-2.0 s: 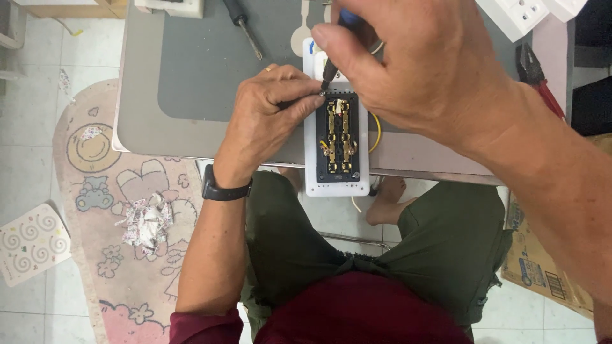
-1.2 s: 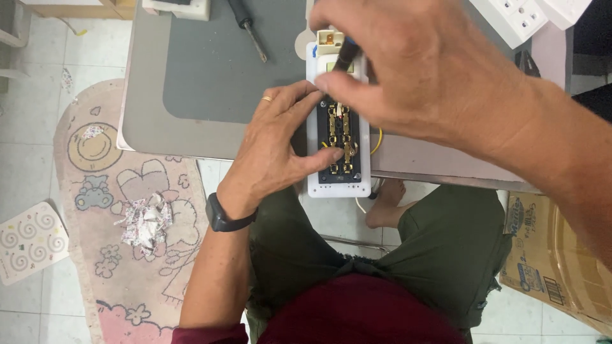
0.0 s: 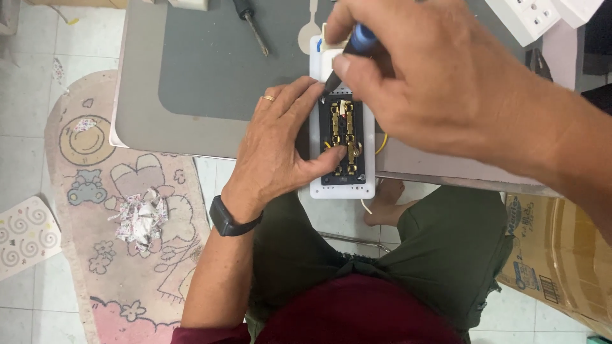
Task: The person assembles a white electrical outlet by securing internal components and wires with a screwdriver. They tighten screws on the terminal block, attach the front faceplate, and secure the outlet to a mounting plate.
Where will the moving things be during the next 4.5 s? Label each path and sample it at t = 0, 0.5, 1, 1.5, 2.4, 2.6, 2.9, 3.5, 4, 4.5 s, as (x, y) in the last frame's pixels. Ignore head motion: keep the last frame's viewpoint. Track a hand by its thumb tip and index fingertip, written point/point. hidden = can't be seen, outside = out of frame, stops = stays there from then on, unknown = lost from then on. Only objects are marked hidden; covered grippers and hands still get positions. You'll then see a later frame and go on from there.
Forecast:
black screwdriver with blue cap: (348, 55) (352, 65) (361, 63) (365, 59) (382, 61) (376, 64) (365, 61) (358, 75) (372, 64) (385, 87)
left hand: (344, 148)/(321, 84) (328, 99)/(319, 113) (337, 99)/(345, 94) (330, 103)/(340, 92) (330, 104)/(340, 89) (324, 106)/(340, 89) (326, 108)/(338, 88) (327, 123)/(305, 71) (325, 124)/(312, 76) (324, 121)/(328, 93)
right hand: (344, 56)/(342, 50) (349, 60)/(355, 56) (359, 56)/(365, 57) (339, 48)/(392, 46) (364, 61)/(414, 59) (371, 68)/(397, 49) (347, 58)/(396, 41) (351, 83)/(372, 61) (356, 57)/(394, 52) (378, 101)/(388, 71)

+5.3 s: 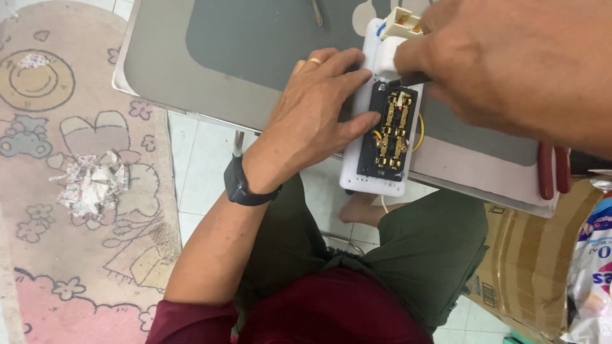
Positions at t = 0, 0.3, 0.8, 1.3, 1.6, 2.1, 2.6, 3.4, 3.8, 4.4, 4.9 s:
black screwdriver with blue cap: (413, 79) (421, 68) (406, 80) (404, 80) (403, 80) (408, 77) (412, 73) (408, 79) (410, 82) (412, 87) hidden
left hand: (376, 117)/(368, 85) (375, 116)/(375, 69) (375, 115)/(385, 79) (378, 117)/(391, 76) (380, 115)/(389, 71) (383, 113)/(387, 65) (385, 111)/(385, 52) (379, 110)/(383, 47) (381, 117)/(386, 52) (383, 121)/(390, 51) (376, 192)/(396, 67)
right hand: (430, 79)/(424, 66) (430, 50)/(447, 53) (416, 65)/(480, 54) (482, 81)/(466, 93) (421, 75)/(464, 45) (446, 82)/(450, 111) (414, 56)/(442, 60) (484, 32)/(501, 76) (450, 50)/(464, 70) (418, 72)/(478, 78) (409, 78)/(461, 47)

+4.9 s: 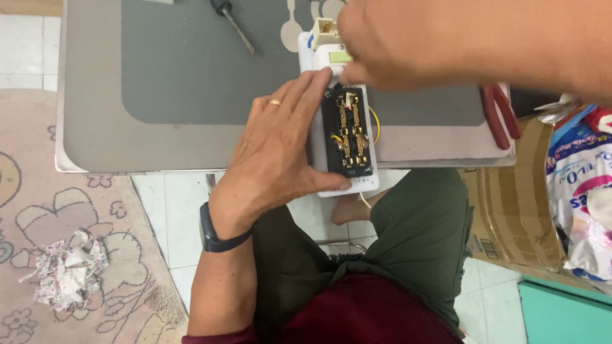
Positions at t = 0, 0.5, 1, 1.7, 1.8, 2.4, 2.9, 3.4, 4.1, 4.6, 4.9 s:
black screwdriver with blue cap: hidden hidden hidden hidden hidden hidden (419, 154) (414, 157) (395, 166) stops
white mounting plate with switch and black socket base: (341, 113) (342, 111) (341, 112) (347, 133) (342, 114) (352, 111) (351, 113) (353, 114) (353, 119) stops
left hand: (346, 189)/(325, 71) (352, 187)/(332, 70) (355, 190)/(325, 74) (353, 191)/(328, 75) (354, 190)/(329, 76) (358, 192)/(340, 73) (358, 189)/(338, 75) (362, 191)/(340, 76) (366, 184)/(340, 79) (361, 184)/(340, 85) (362, 183)/(339, 86)
right hand: (344, 76)/(380, 37) (351, 79)/(396, 49) (491, 88)/(403, 84) (353, 89)/(371, 96) (374, 68)/(377, 75) (431, 74)/(471, 105) (428, 156)/(485, 157) (422, 161)/(474, 164) (414, 156)/(471, 172) (408, 155)/(467, 169) (473, 149)/(470, 168)

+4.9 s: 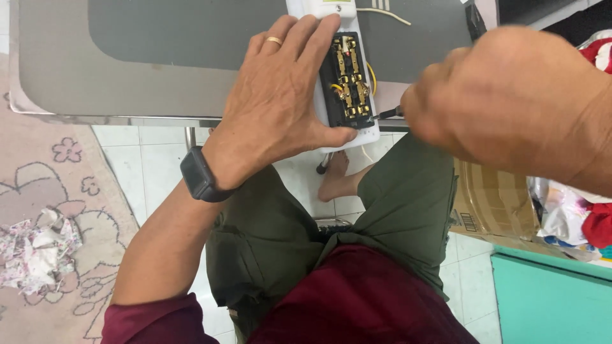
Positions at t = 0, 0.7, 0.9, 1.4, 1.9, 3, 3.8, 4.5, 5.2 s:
black screwdriver with blue cap: (392, 113) (389, 100) (391, 103) (394, 103) (387, 103) (396, 100) (399, 105) (392, 106) (399, 101)
white mounting plate with switch and black socket base: (342, 63) (340, 47) (344, 50) stops
left hand: (354, 136)/(334, 19) (340, 104)/(358, 86) (337, 101)/(359, 86) (330, 101)/(357, 88) (332, 103)/(356, 90) (348, 100)/(361, 91) (349, 99)/(365, 90) (344, 98)/(363, 89) (353, 97)/(370, 89)
right hand: (467, 91)/(465, 111) (397, 84)/(454, 74) (465, 89)/(441, 99) (446, 86)/(461, 101) (438, 82)/(460, 106) (403, 94)/(435, 95) (414, 96)/(435, 106) (447, 115)/(460, 101) (418, 85)/(455, 88)

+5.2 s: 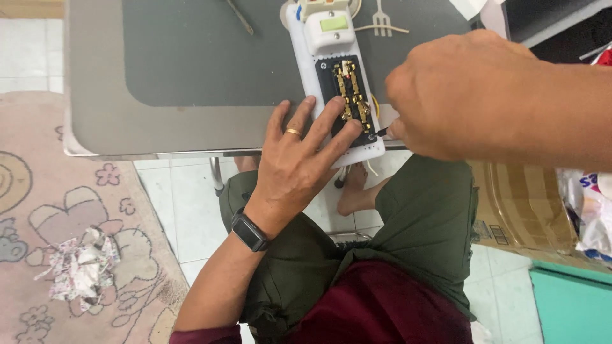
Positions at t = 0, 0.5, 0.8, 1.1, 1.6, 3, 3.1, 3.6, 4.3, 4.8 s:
black screwdriver with blue cap: (383, 133) hidden hidden hidden (526, 91) (516, 95) (517, 97) (516, 98) (510, 96) (452, 93)
white mounting plate with switch and black socket base: (338, 81) (359, 75) (378, 66) (378, 66) (378, 66) (378, 66) (378, 66) (378, 66) (378, 66) (383, 69)
left hand: (339, 132)/(353, 125) (391, 149)/(393, 108) (423, 37)/(419, 3) outside outside outside outside outside outside outside
right hand: (398, 119)/(436, 118) outside unknown

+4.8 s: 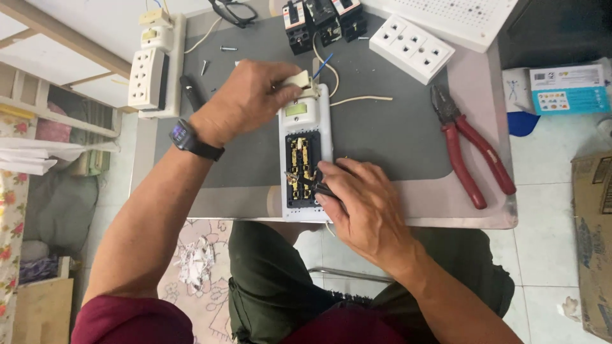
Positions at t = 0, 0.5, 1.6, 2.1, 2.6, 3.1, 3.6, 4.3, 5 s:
black screwdriver with blue cap: (322, 188) (323, 187) (339, 189) (401, 183) (377, 160) (417, 146) (424, 143) (419, 145) (419, 164)
white three-socket faceplate: (411, 49) (411, 49) (411, 49) (415, 58) (232, 191) (230, 191) (239, 186) (299, 164) (302, 163)
left hand: (298, 88)/(288, 92) (301, 84)/(281, 94) (301, 82)/(299, 61) (403, 51)/(442, 34) (212, 190)/(244, 170) (258, 233)/(210, 163) (264, 236)/(217, 168) (307, 217)/(284, 132) (301, 207)/(283, 133)
right hand: (320, 192)/(325, 181) (320, 192)/(327, 184) (335, 195)/(335, 178) (405, 196)/(390, 167) (380, 177)/(391, 167) (430, 158)/(437, 156) (444, 165)/(448, 156) (437, 165)/(443, 155) (443, 165)/(459, 146)

